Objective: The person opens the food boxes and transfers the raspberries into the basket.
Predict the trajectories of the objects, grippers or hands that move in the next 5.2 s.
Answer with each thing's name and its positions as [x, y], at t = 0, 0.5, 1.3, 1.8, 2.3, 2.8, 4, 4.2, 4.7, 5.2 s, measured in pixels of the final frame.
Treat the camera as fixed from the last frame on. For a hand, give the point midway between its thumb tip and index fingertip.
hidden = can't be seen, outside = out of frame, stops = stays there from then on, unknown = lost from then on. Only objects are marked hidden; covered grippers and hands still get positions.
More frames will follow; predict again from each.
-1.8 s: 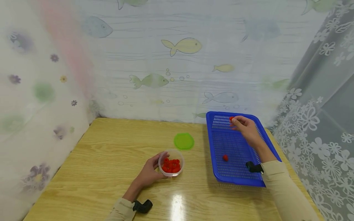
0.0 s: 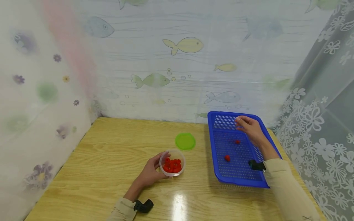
right hand: [234, 119] [224, 115] [185, 146] [179, 156] [172, 163] [170, 164] [170, 164] [170, 164] [169, 160] [170, 158]

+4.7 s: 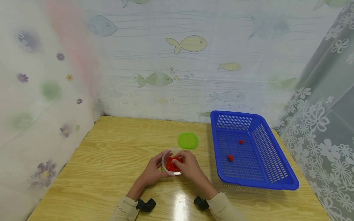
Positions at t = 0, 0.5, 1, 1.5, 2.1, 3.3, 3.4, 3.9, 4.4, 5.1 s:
red raspberry: [176, 160] [176, 158] [180, 152] [184, 146] [199, 138] [247, 114] [249, 113] [254, 111] [253, 111] [241, 132]
right hand: [172, 160] [173, 158] [177, 152] [182, 145] [196, 137] [245, 114] [246, 113] [252, 111] stops

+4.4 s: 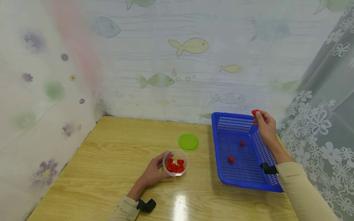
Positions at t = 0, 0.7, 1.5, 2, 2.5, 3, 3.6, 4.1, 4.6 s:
red raspberry: [255, 112] [243, 134] stops
right hand: [252, 113] [253, 112] [241, 114] [205, 135] [179, 158] [174, 163] [172, 166] [172, 168] [172, 163]

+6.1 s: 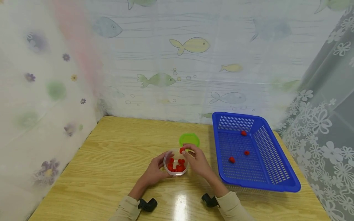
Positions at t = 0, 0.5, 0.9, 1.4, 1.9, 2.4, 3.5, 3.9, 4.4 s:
red raspberry: [182, 150] [183, 150] [186, 151] [208, 141] [237, 126] [253, 123] [223, 155] stops
right hand: [180, 150] [182, 149] [185, 150] [207, 140] [234, 126] [250, 123] [252, 124] [247, 123] [220, 135]

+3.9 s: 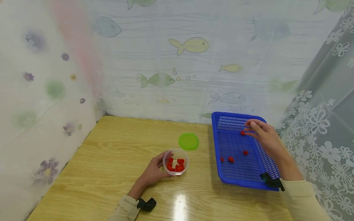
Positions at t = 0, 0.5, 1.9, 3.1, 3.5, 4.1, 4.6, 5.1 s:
right hand: [246, 123] [219, 135] [178, 162] [171, 161] [170, 162] [173, 163] [172, 165] [171, 162]

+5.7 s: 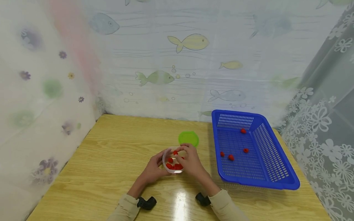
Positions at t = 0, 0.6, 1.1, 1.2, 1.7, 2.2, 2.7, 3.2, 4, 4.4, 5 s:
red raspberry: [175, 153] [183, 151] [205, 139] [210, 135] [221, 126] [225, 123] [229, 123] [233, 122] [248, 163] stops
right hand: [173, 155] [181, 151] [204, 140] [208, 137] [219, 127] [222, 124] [227, 124] [231, 123] [235, 121] [223, 125] [187, 144]

